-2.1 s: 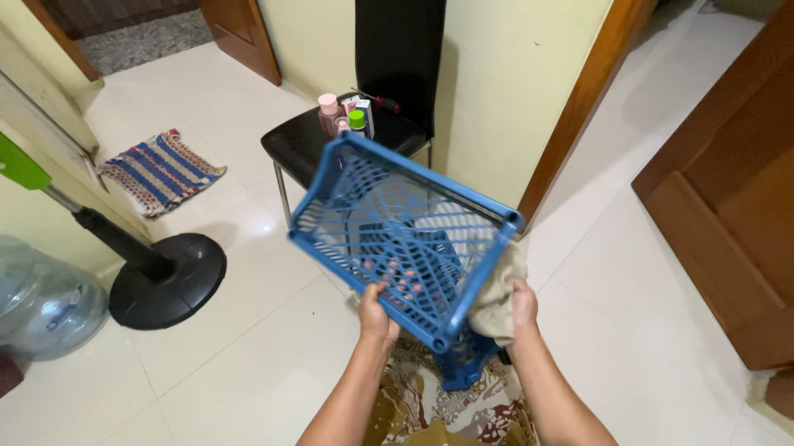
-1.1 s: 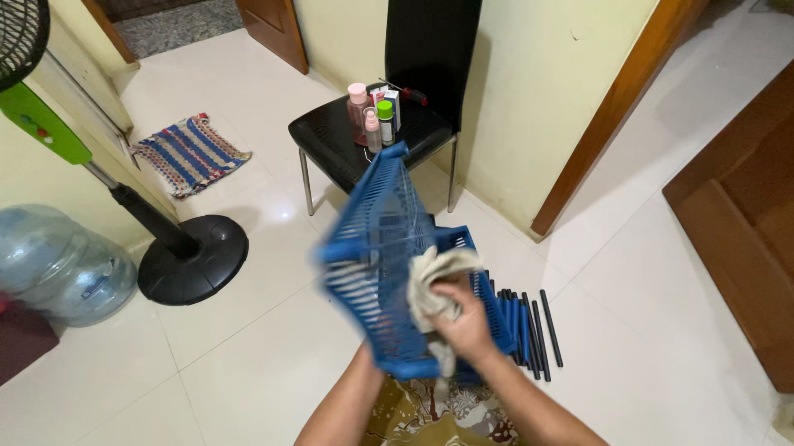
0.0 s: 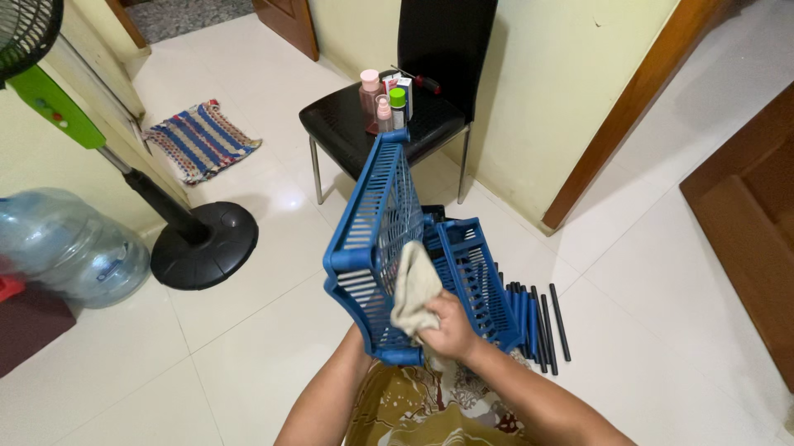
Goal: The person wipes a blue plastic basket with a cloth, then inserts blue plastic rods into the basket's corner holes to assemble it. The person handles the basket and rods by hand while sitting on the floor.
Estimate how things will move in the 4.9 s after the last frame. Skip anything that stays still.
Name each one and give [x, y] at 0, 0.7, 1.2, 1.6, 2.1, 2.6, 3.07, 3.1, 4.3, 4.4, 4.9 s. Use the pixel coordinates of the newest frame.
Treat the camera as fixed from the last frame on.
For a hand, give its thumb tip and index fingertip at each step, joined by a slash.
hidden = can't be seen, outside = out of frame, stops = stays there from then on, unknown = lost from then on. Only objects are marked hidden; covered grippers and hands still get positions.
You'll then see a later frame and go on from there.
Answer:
blue plastic basket with web-pattern base: [378, 248] [363, 227] [357, 273] [348, 288] [418, 273] [487, 272] [488, 258] [489, 257] [430, 256] [423, 251] [423, 251]
beige cloth: [416, 291] [468, 303] [512, 344] [479, 299] [601, 303] [623, 348] hidden hidden [534, 314] [528, 300] [525, 330]
blue plastic dish rack tray: [474, 282] [474, 282] [474, 282] [467, 275] [584, 263] [628, 338] [613, 353] stops
blue plastic rod: hidden hidden hidden hidden hidden hidden hidden hidden [530, 280] [517, 275] [474, 280]
left hand: [410, 280]/[403, 256] [352, 259]/[350, 255] [324, 304]/[305, 298] [328, 323]/[308, 324] [389, 310]/[371, 301] [450, 283]/[430, 269] [448, 263]/[436, 254] [447, 262]/[435, 254] [402, 276]/[378, 255] [425, 266]/[404, 247] [465, 268]/[487, 270]
right hand: [416, 323]/[408, 309] [472, 275]/[473, 265] [516, 308]/[518, 294] [464, 331]/[475, 316] [582, 310]/[596, 310] [599, 369]/[609, 369] [540, 348]/[543, 350] [536, 347]/[540, 350] [522, 306]/[529, 307] [512, 299]/[518, 296] [516, 294]/[515, 291]

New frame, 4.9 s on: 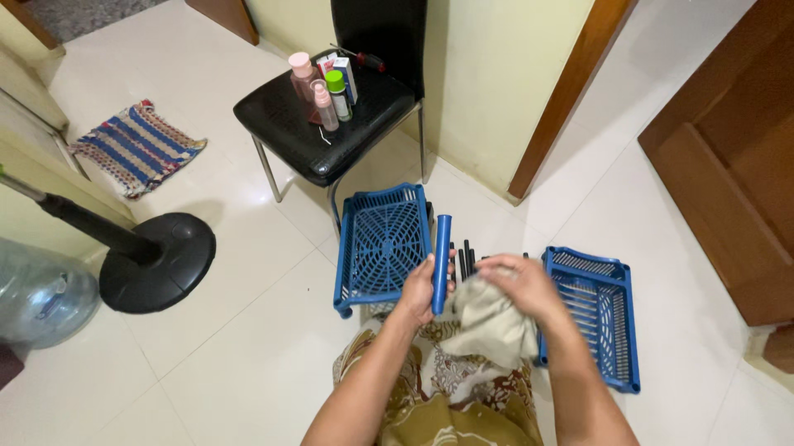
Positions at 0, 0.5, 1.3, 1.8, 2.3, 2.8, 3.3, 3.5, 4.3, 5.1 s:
blue plastic basket with web-pattern base: [386, 248] [386, 248] [386, 248] [386, 248] [386, 248] [386, 248] [380, 244] [379, 244] [396, 242] [404, 216]
beige cloth: [490, 325] [432, 229] [424, 256] [428, 374] [456, 366] stops
blue plastic rod: [440, 264] [435, 274] [411, 248] [359, 252] [425, 288] [450, 281] [439, 260] [437, 263] [500, 282] [490, 285]
left hand: [430, 253]/[452, 251] [424, 251]/[438, 241] [417, 248]/[416, 232] [334, 225]/[358, 214] [430, 284]/[426, 265] [417, 280]/[414, 273] [404, 268]/[418, 284] [409, 271]/[427, 281] [442, 291]/[446, 292] [439, 271]/[429, 260]
right hand: [482, 276]/[481, 272] [441, 278]/[420, 253] [424, 261]/[429, 228] [425, 353]/[424, 339] [425, 332]/[431, 321] [447, 284]/[448, 281] [434, 266]/[441, 257] [433, 270]/[441, 260] [488, 295]/[489, 278] [478, 269]/[480, 263]

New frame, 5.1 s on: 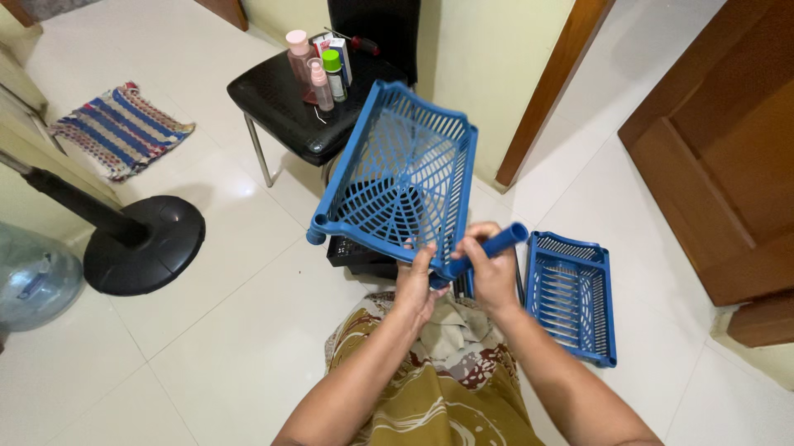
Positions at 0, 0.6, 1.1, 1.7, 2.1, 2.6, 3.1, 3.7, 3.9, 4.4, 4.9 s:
blue plastic basket with web-pattern base: [402, 180] [412, 192] [394, 169] [393, 151] [397, 158] [402, 165] [419, 172] [406, 166] [406, 174] [427, 168] [440, 171]
blue plastic rod: [480, 254] [481, 240] [475, 236] [490, 243] [480, 242] [477, 249] [481, 236] [477, 226] [459, 211] [451, 215] [457, 240]
left hand: [432, 244]/[422, 237] [428, 235]/[440, 242] [424, 230]/[403, 219] [425, 233]/[397, 219] [420, 230]/[397, 215] [419, 238]/[402, 225] [424, 226]/[418, 224] [425, 219]/[411, 215] [416, 213]/[404, 209] [417, 216]/[433, 210] [419, 229]/[431, 226]
right hand: [469, 238]/[471, 233] [509, 217]/[486, 234] [488, 228]/[489, 184] [515, 213]/[496, 231] [495, 249]/[472, 220] [475, 222]/[469, 227] [478, 227]/[464, 235] [473, 204]/[479, 190] [466, 227]/[457, 187] [448, 227]/[447, 206] [434, 237]/[436, 235]

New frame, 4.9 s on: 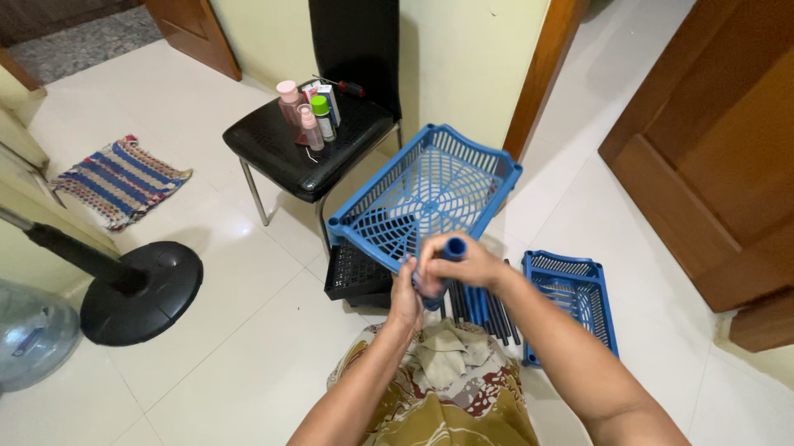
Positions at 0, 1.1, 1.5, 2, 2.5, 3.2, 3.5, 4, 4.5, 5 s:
blue plastic basket with web-pattern base: [424, 202] [400, 241] [389, 249] [371, 263] [375, 266] [368, 264] stops
beige cloth: [449, 354] [449, 354] [449, 354] [449, 354] [449, 354] [449, 354] [449, 354] [449, 354] [449, 354] [435, 320]
blue plastic rod: [444, 266] [308, 306] [294, 262] [283, 286] [295, 300] [297, 306] [302, 301] stops
blue plastic rod: hidden hidden hidden hidden [480, 299] [477, 305] [477, 291] [435, 288] [414, 284] [395, 282]
left hand: [410, 259]/[421, 255] [311, 271]/[341, 276] [277, 308]/[292, 298] [393, 289]/[405, 295] [392, 294]/[398, 303] [386, 289]/[398, 299] [397, 291]/[409, 299] [448, 301]/[448, 296] [419, 291]/[424, 280] [397, 304]/[393, 288]
right hand: [421, 265]/[424, 262] [491, 249]/[485, 250] [458, 273]/[455, 275] [434, 284]/[430, 282] [494, 304]/[490, 303] [477, 324]/[484, 325] [479, 303]/[488, 302] [450, 321]/[451, 313] [465, 340]/[464, 340] [452, 318]/[451, 309]

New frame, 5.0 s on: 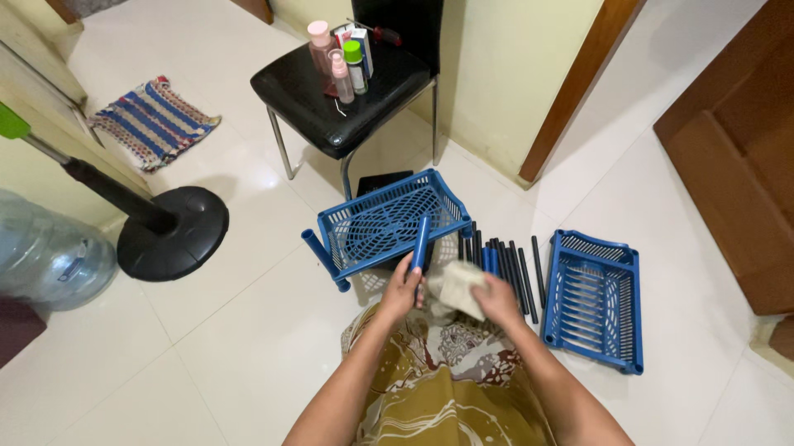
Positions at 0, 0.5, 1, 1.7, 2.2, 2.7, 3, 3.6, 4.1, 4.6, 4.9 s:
blue plastic basket with web-pattern base: [392, 224] [392, 224] [392, 224] [392, 224] [392, 224] [392, 224] [393, 223] [376, 208] [374, 200] [374, 190] [382, 191]
beige cloth: [457, 290] [457, 264] [504, 253] [451, 262] [444, 321] [440, 309] stops
blue plastic rod: [321, 254] [321, 254] [321, 254] [321, 254] [321, 254] [321, 254] [322, 255] [274, 252] [251, 225] [255, 192] [255, 172]
blue plastic rod: [419, 248] [487, 255] [483, 268] [450, 251] [433, 229] [492, 243] [509, 226] [534, 222] [534, 254] [519, 259] [521, 259]
left hand: [420, 271]/[417, 254] [478, 293]/[480, 288] [473, 285]/[480, 271] [460, 267]/[461, 264] [424, 249]/[433, 234] [462, 257]/[458, 249] [412, 233]/[429, 243] [411, 246]/[405, 246] [412, 247]/[400, 239] [411, 238]/[401, 232] [407, 233]/[407, 232]
right hand: [474, 289]/[474, 280] [480, 254]/[486, 244] [529, 229]/[524, 226] [458, 257]/[460, 258] [451, 307]/[453, 301] [487, 242]/[488, 239] [509, 220]/[510, 220] [528, 219]/[533, 216] [523, 252]/[530, 248] [501, 268]/[506, 255] [502, 267]/[509, 255]

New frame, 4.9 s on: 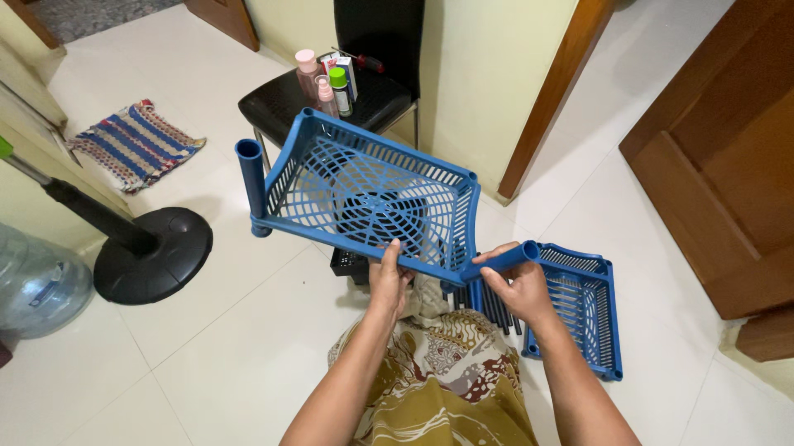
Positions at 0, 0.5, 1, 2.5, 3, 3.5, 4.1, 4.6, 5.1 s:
blue plastic basket with web-pattern base: [370, 202] [397, 198] [375, 205] [370, 212] [360, 198] [359, 198] [367, 207] [339, 209] [319, 187]
blue plastic rod: [253, 181] [271, 174] [270, 164] [232, 220] [240, 163] [226, 182] [218, 173] [194, 187] [179, 132]
blue plastic rod: [501, 261] [502, 258] [491, 249] [495, 233] [477, 240] [492, 230] [494, 228] [500, 224] [464, 237]
left hand: [394, 243]/[393, 243] [395, 233]/[417, 231] [391, 233]/[403, 236] [391, 243]/[407, 238] [382, 227]/[397, 229] [382, 229]/[402, 227] [438, 255]/[425, 225] [436, 256]/[394, 229] [401, 251]/[362, 222]
right hand: [484, 270]/[490, 259] [473, 262]/[468, 255] [484, 241]/[484, 216] [485, 200]/[480, 204] [482, 258]/[472, 227] [477, 241]/[497, 221] [471, 243]/[475, 226] [490, 204]/[483, 218] [477, 251]/[466, 182]

